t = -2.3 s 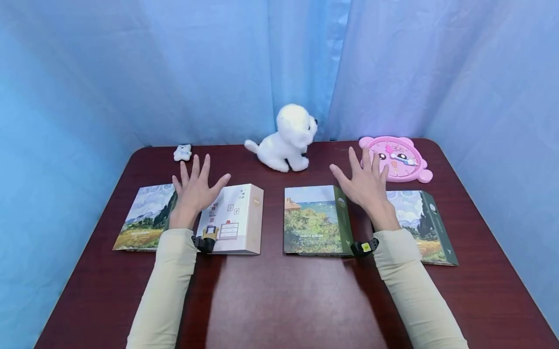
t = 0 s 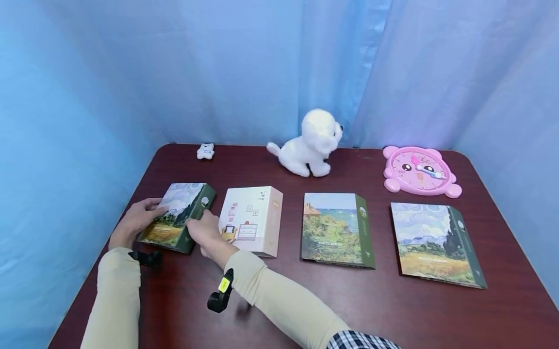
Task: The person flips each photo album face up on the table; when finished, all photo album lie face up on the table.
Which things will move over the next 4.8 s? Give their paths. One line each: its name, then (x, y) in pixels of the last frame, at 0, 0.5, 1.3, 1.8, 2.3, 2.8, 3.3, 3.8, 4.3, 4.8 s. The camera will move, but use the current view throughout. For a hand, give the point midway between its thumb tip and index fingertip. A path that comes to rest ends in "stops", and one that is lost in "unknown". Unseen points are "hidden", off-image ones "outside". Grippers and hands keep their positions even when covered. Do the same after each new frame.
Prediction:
photo album with wheat field cover: (176, 217) (178, 210) (179, 206) (168, 205) (156, 204) (160, 210) (162, 213) (155, 215) stops
left hand: (171, 201) (176, 202) (181, 191) (167, 187) (147, 189) (147, 199) (145, 206) (146, 186) (199, 190) (231, 206)
right hand: (200, 214) (194, 203) (196, 191) (186, 191) (172, 213) (180, 216) (180, 221) (195, 198) (256, 187) (275, 208)

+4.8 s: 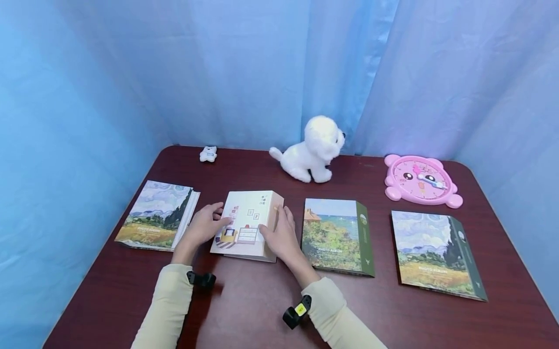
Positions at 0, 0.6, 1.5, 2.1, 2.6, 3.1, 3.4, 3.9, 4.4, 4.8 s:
cream photo album with cartoon cover: (248, 226) (249, 225) (253, 220) (256, 215) (254, 213) (245, 210) (236, 209) (225, 210) (219, 212) (219, 216)
left hand: (232, 209) (238, 211) (249, 211) (255, 205) (255, 198) (245, 191) (237, 190) (224, 188) (215, 189) (211, 195)
right hand: (275, 212) (276, 213) (274, 206) (279, 203) (274, 198) (261, 193) (253, 192) (244, 197) (239, 209) (242, 211)

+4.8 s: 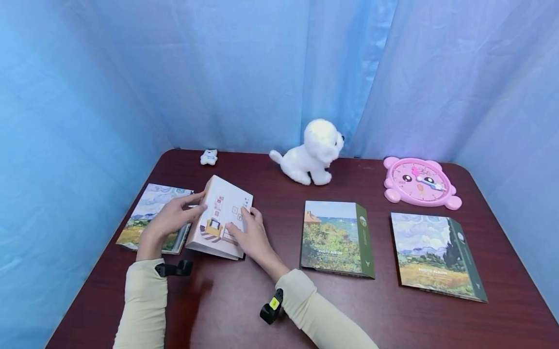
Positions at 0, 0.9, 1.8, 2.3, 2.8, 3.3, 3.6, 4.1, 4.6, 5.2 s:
photo album with seaside cottage cover: (337, 238) (337, 238) (337, 238) (337, 238) (337, 238) (338, 238) (339, 237) (338, 234) (337, 232) (328, 226)
left hand: (211, 198) (208, 205) (215, 194) (257, 198) (294, 211) (313, 220) (316, 222) (324, 228) (330, 220) (322, 209)
right hand: (242, 214) (241, 222) (264, 203) (311, 195) (357, 212) (361, 224) (361, 224) (362, 216) (360, 214) (345, 207)

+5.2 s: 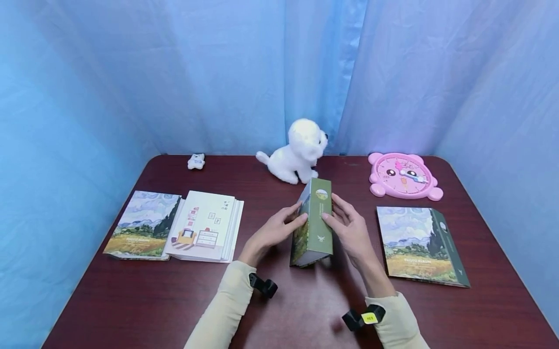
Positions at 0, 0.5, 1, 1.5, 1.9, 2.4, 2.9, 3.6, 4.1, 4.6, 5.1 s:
photo album with seaside cottage cover: (314, 223) (302, 219) (292, 218) (276, 220) (271, 222) (275, 226) (277, 230) (271, 230) stops
left hand: (309, 207) (297, 198) (288, 196) (273, 196) (263, 201) (263, 208) (262, 212) (254, 212) (265, 202) (309, 207) (348, 218)
right hand: (331, 203) (313, 198) (305, 199) (290, 210) (287, 216) (288, 219) (289, 222) (288, 224) (311, 218) (360, 216) (412, 219)

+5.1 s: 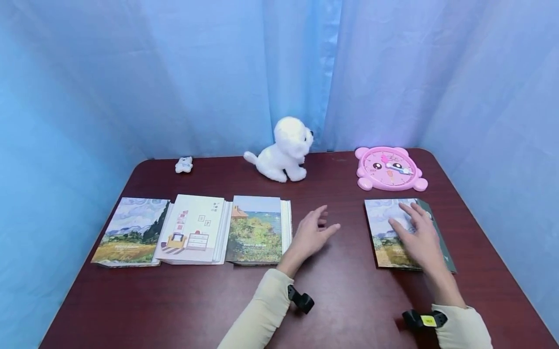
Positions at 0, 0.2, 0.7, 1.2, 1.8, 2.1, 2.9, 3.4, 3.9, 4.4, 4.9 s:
photo album with wheat field cover: (408, 236) (408, 236) (408, 236) (408, 234) (404, 231) (401, 228) (393, 223) (380, 220) (364, 218) (345, 223) (338, 227)
left hand: (337, 213) (350, 216) (372, 223) (378, 230) (379, 230) (379, 229) (375, 223) (368, 209) (353, 201) (337, 205) (323, 212)
right hand: (398, 210) (415, 213) (431, 223) (429, 225) (433, 222) (431, 219) (415, 210) (392, 205) (376, 206) (360, 221) (354, 223)

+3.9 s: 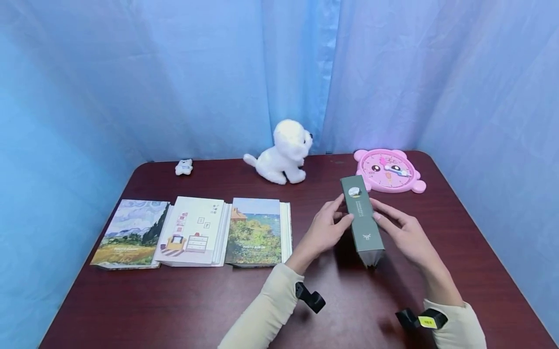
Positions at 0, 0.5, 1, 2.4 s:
photo album with wheat field cover: (362, 220) (343, 224) (337, 229) (328, 233)
left hand: (351, 203) (336, 207) (322, 214) (306, 222)
right hand: (375, 207) (359, 223) (353, 225) (346, 231)

